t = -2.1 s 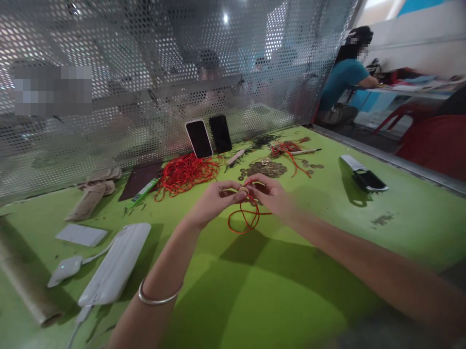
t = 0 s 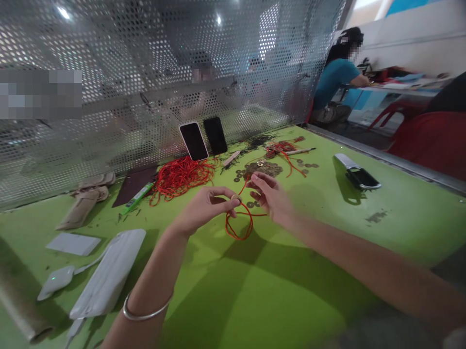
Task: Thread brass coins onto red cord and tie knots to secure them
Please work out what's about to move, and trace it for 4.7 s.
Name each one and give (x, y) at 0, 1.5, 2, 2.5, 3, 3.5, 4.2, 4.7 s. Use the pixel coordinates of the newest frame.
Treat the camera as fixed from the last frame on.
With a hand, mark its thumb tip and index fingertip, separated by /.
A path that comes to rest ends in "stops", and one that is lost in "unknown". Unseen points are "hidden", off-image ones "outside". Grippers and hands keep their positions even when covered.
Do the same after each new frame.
red cord: (240, 217) (237, 216) (237, 216) (238, 216) (243, 203) (251, 182) (251, 211) (252, 211)
brass coin: (236, 199) (240, 190) (241, 191) (242, 189) (242, 191) (239, 188) (249, 191) (248, 190)
left hand: (241, 202)/(239, 205) (238, 193)/(234, 194) (242, 194)/(237, 195) (241, 192)/(236, 195) (240, 193)/(234, 196) (235, 191)/(230, 193) (244, 194)/(241, 195) (243, 191)/(240, 195)
right hand: (252, 177)/(252, 176) (244, 188)/(245, 185) (244, 189)/(247, 188) (244, 187)/(245, 186) (280, 151)/(281, 152) (317, 147)/(321, 147) (256, 194)/(251, 188) (254, 197)/(248, 185)

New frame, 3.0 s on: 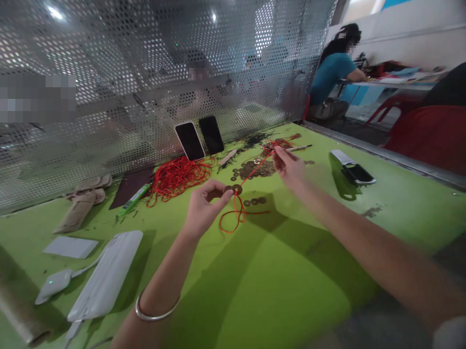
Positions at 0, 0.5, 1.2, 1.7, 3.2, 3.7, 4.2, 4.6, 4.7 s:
red cord: (239, 202) (247, 181) (245, 210) (247, 210) (261, 202) (268, 191) (258, 212) (257, 216) (257, 217)
brass coin: (237, 190) (233, 188) (244, 190) (242, 189) (245, 198) (246, 203) (247, 197) stops
left hand: (235, 192)/(229, 195) (229, 191)/(224, 193) (238, 193)/(236, 194) (238, 190)/(234, 194) (238, 196)/(235, 200) (239, 200)/(236, 205) (243, 196)/(237, 200) stops
right hand: (275, 149)/(276, 150) (313, 143)/(316, 144) (251, 193)/(246, 187) (249, 196)/(242, 184) (264, 167)/(253, 164) (303, 151)/(305, 151) (252, 190)/(249, 182) (252, 200)/(244, 186) (253, 199)/(245, 187)

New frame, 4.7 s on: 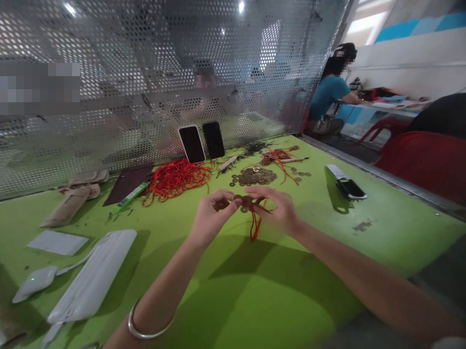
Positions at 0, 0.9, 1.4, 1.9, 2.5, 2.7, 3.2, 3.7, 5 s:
red cord: (255, 223) (252, 224) (251, 223) (247, 219) (242, 215) (242, 215) (242, 216) (240, 216) (215, 236)
brass coin: (246, 202) (243, 199) (241, 198) (239, 198) (227, 189) (227, 190) (229, 191) (230, 193) (199, 216)
brass coin: (237, 199) (235, 197) (234, 197) (231, 196) (219, 188) (219, 189) hidden hidden hidden
left hand: (243, 201)/(239, 204) (239, 199)/(232, 206) (240, 199)/(234, 203) (236, 199)/(231, 204) (223, 190)/(218, 195) (222, 190)/(219, 197) (225, 191)/(221, 196) (226, 192)/(219, 200) (200, 218)/(199, 219)
right hand: (252, 205)/(245, 193) (250, 205)/(244, 201) (250, 199)/(245, 193) (217, 203)/(219, 207) (234, 191)/(232, 186) (234, 193)/(231, 187) (235, 194)/(232, 187) (234, 197)/(232, 187) (203, 220)/(201, 213)

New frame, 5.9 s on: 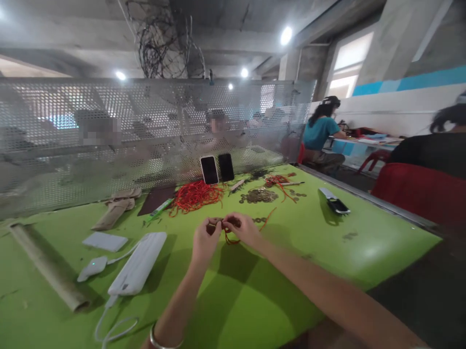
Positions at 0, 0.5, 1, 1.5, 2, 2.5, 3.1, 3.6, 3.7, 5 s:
red cord: (229, 236) (235, 239) (238, 235) (239, 236) stops
brass coin: (220, 222) (231, 234) (234, 232) stops
left hand: (223, 224)/(222, 226) (234, 235)/(234, 239) stops
right hand: (223, 224)/(223, 224) (236, 233)/(234, 234) (241, 228)/(237, 226) (242, 227)/(240, 228) (241, 230)/(238, 229) (243, 226)/(239, 224) (243, 225)/(240, 225) (242, 230)/(240, 229) (243, 227)/(241, 227) (244, 226)/(240, 218)

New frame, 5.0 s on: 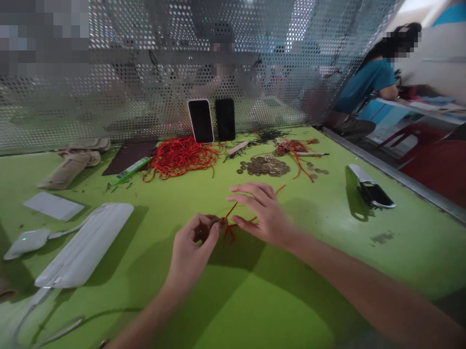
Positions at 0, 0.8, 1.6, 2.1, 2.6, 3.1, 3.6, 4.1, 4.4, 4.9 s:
red cord: (229, 226) (236, 220) (235, 216) (236, 221) (236, 220) (242, 224) (247, 221) (246, 222) (248, 223) (296, 190)
brass coin: (222, 222) (223, 226) (215, 217) (223, 222) (221, 222) (224, 224) (227, 221) (227, 222) (227, 223) (287, 154)
brass coin: hidden hidden (207, 217) (214, 220) (213, 222) (216, 223) (217, 221) (218, 223) (218, 224) (280, 151)
left hand: (219, 226)/(217, 233) (221, 224)/(215, 234) (211, 218)/(208, 226) (220, 223)/(217, 231) (218, 223)/(215, 231) (220, 224)/(213, 234) (219, 230)/(214, 210) (216, 231)/(220, 218) (217, 233)/(219, 218) (239, 181)/(240, 170)
right hand: (234, 216)/(230, 202) (265, 182)/(262, 172) (255, 191)/(252, 195) (229, 231)/(218, 207) (234, 224)/(216, 216) (229, 234)/(219, 220) (233, 228)/(222, 215) (232, 231)/(221, 219) (233, 232)/(221, 218) (289, 163)/(284, 150)

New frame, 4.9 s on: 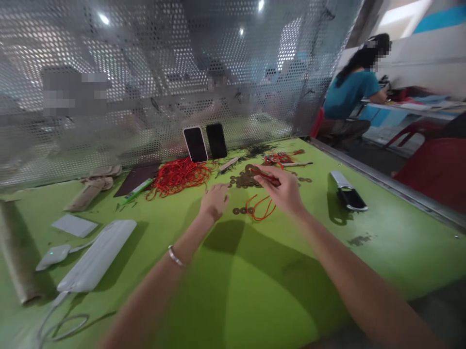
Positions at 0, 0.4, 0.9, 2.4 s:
red cord: (265, 202) (266, 199) (262, 201) (224, 243)
brass coin: (255, 172) (257, 169) (250, 177) (207, 245)
brass coin: (249, 170) (252, 167) (244, 176) (199, 246)
left hand: (227, 196)/(228, 185) (236, 199)/(230, 191) (180, 209)/(177, 197) (202, 252)/(203, 239)
right hand: (256, 179)/(254, 168) (260, 175)/(258, 165) (253, 183)/(250, 171) (213, 250)/(202, 238)

